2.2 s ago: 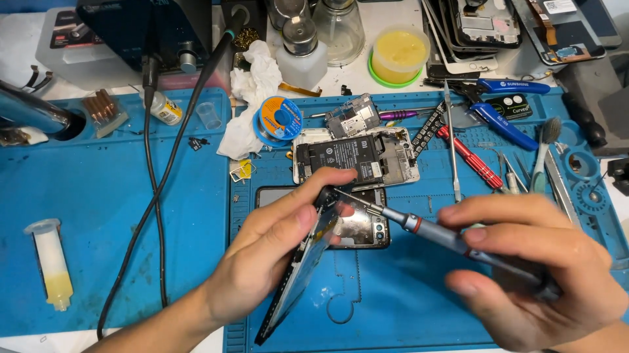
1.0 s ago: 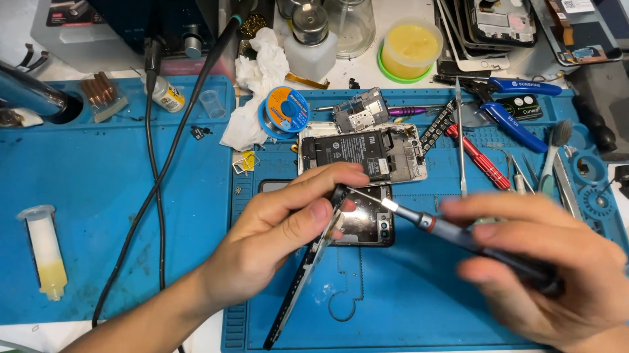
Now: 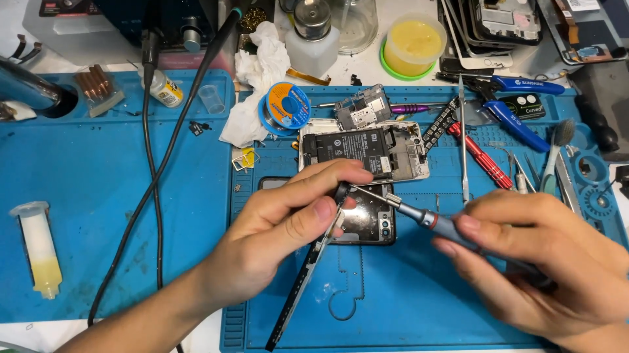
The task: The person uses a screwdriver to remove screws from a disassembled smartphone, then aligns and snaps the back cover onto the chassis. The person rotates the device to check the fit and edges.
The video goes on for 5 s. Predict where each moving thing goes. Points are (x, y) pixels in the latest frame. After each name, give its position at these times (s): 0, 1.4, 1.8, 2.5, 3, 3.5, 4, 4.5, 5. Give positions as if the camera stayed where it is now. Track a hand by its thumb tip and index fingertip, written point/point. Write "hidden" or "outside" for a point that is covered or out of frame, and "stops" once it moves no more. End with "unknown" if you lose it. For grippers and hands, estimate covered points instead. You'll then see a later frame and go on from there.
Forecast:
gray precision screwdriver: (452, 231) (463, 212) (440, 221) (430, 234) (428, 239) (437, 234) (433, 238) (526, 176) (498, 196)
Oppo phone chassis with screen and battery: (308, 265) (295, 261) (315, 280) (306, 289) (305, 294) (305, 294) (305, 291) (312, 278) (292, 240)
left hand: (328, 205)/(367, 181) (306, 182)/(350, 176) (352, 225)/(367, 218) (359, 240)/(364, 228) (358, 238)/(360, 229) (363, 244)/(368, 227) (362, 241)/(367, 229) (359, 242)/(360, 216) (285, 178)/(302, 142)
right hand: (442, 250)/(464, 217) (467, 226)/(489, 213) (452, 237)/(463, 221) (439, 253)/(452, 233) (427, 261)/(444, 238) (440, 254)/(458, 236) (437, 258)/(456, 239) (534, 191)/(554, 171) (497, 209)/(502, 201)

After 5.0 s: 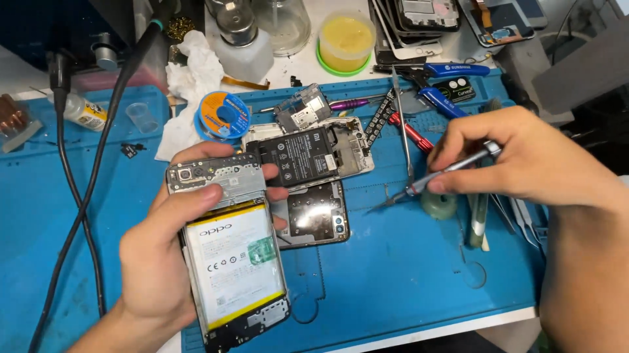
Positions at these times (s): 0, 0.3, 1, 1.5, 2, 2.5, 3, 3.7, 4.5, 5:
gray precision screwdriver: (433, 177) (435, 165) (415, 223) (408, 229) (399, 237) (388, 247) stops
Oppo phone chassis with screen and battery: (231, 251) (227, 248) (225, 243) (195, 230) (205, 238) (201, 232) (207, 236) (221, 247) (220, 248) (200, 245)
dark phone back cover with gray lining: (295, 216) (295, 216) (295, 216) (297, 219) (312, 221) (315, 217) (301, 235) (304, 232) (316, 230) (325, 219)
left hand: (213, 190)/(231, 150) (219, 192)/(237, 151) (207, 183)/(228, 143) (180, 154)/(217, 140) (195, 160)/(219, 138) (144, 153)/(194, 121) (183, 160)/(216, 133) (212, 177)/(241, 147) (213, 176)/(240, 146) (167, 165)/(210, 137)
right hand: (433, 190)/(437, 182) (433, 177)/(442, 171) (406, 228)/(410, 216) (326, 258)/(319, 235) (338, 251)/(344, 245) (367, 225)/(371, 223) (354, 267)/(354, 260) (325, 275)/(327, 245) (325, 277)/(320, 238) (345, 264)/(318, 212)

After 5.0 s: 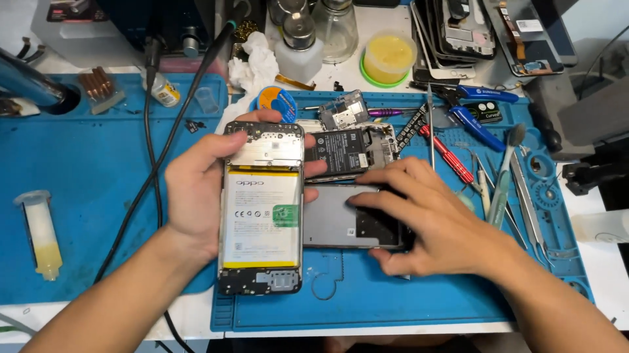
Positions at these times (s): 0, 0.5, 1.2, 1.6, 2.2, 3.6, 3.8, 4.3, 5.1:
Oppo phone chassis with screen and battery: (262, 208) (280, 276) (298, 271) (310, 265) (305, 265) stops
dark phone back cover with gray lining: (349, 217) (402, 161) (381, 167) (379, 168) (365, 183) (358, 179) (354, 173) (368, 155) (344, 177)
left hand: (244, 139)/(277, 122) (320, 264)/(323, 233) (337, 261)/(346, 209) (344, 264)/(354, 226) (299, 203)/(301, 159) (315, 194)/(326, 157) (310, 190)/(320, 154) (293, 169)/(290, 115) (311, 182)/(321, 162)
right hand: (370, 253)/(353, 203) (409, 199)/(412, 149) (393, 205)/(397, 153) (390, 207)/(394, 159) (384, 224)/(385, 172) (376, 213)/(388, 191) (399, 204)/(418, 149) (436, 159)/(450, 128) (390, 190)/(400, 171)

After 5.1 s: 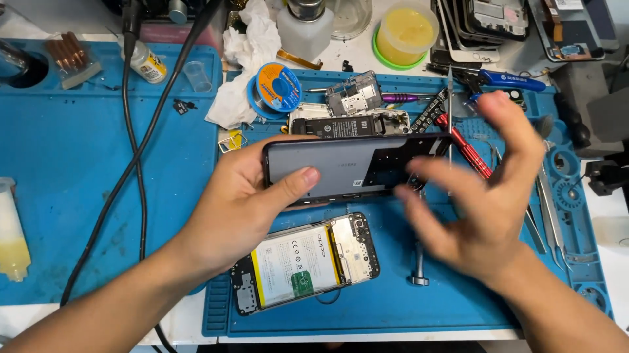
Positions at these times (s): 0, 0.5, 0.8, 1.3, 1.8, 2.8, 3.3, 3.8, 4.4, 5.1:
dark phone back cover with gray lining: (357, 169) (357, 176) (359, 174) (360, 177) (360, 172) (360, 175) (359, 177) (354, 167) (306, 122) (323, 136)
small thin black side-button strip: hidden hidden hidden hidden hidden hidden hidden hidden (337, 183) (378, 176)
left hand: (316, 173)/(327, 150) (321, 183)/(333, 154) (322, 183)/(335, 154) (323, 186)/(338, 155) (321, 182)/(333, 155) (322, 186)/(335, 152) (324, 188)/(337, 152) (317, 178)/(330, 150) (268, 138)/(269, 114) (279, 149)/(289, 124)
right hand: (405, 184)/(418, 162) (373, 211)/(356, 203) (372, 205)/(365, 199) (371, 205)/(374, 199) (373, 205)/(367, 199) (385, 196)/(392, 192) (387, 189)/(378, 193) (374, 189)/(373, 190) (354, 196)/(357, 184) (390, 202)/(394, 188)

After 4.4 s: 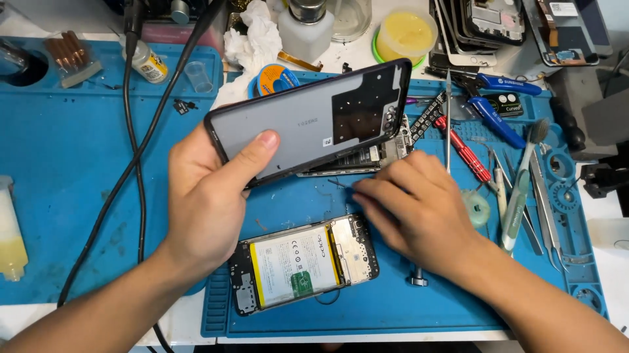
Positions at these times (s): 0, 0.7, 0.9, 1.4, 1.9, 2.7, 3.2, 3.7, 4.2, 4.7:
dark phone back cover with gray lining: (310, 123) (326, 136) (338, 151) (347, 164) (361, 183) (369, 216) (369, 216) (367, 209) (343, 173) (340, 164)
small thin black side-button strip: (339, 183) (380, 177) (391, 175) (388, 181) (409, 169) hidden hidden hidden hidden hidden
left hand: (272, 138)/(272, 114) (283, 149)/(293, 124) (294, 159)/(306, 132) (303, 169)/(313, 146) (321, 183)/(337, 155) (344, 221)/(350, 191) (343, 222)/(348, 193) (336, 212)/(343, 180) (312, 177)/(316, 146) (307, 170)/(312, 145)
right hand: (355, 196)/(358, 184) (392, 202)/(395, 188) (419, 170)/(410, 171) (415, 177)/(410, 173) (423, 172)/(433, 162) (410, 174)/(422, 181) (411, 174)/(426, 171) (425, 171)/(421, 163) (403, 301)/(391, 283) (348, 303)/(322, 232)

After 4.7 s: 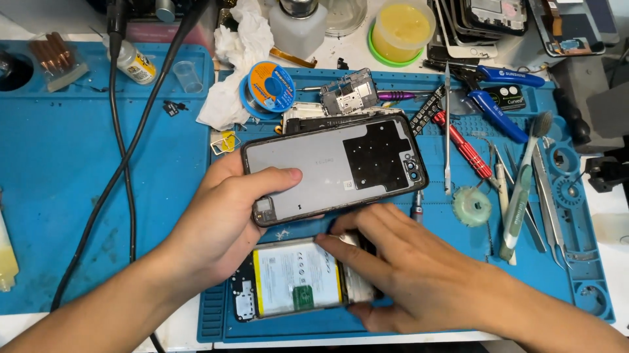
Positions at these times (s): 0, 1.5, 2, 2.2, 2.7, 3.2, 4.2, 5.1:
Oppo phone chassis with screen and battery: (307, 276) (514, 97) (588, 126) (513, 122) (396, 210) (390, 231) (395, 232) (374, 234)
dark phone back cover with gray lining: (334, 167) (344, 188) (352, 198) (358, 206) (364, 234) (371, 216) stops
left hand: (299, 174)/(306, 147) (310, 188)/(321, 161) (316, 197)/(328, 169) (320, 206)/(331, 181) (341, 222)/(345, 176) (329, 214)/(347, 184) (328, 214)/(347, 187) (309, 177)/(352, 187)
right hand: (346, 309)/(318, 236) (522, 167)/(465, 82) outside/(520, 106) (518, 179)/(535, 126) (438, 210)/(423, 168) (421, 223)/(394, 188) (420, 222)/(387, 192) (408, 225)/(379, 195)

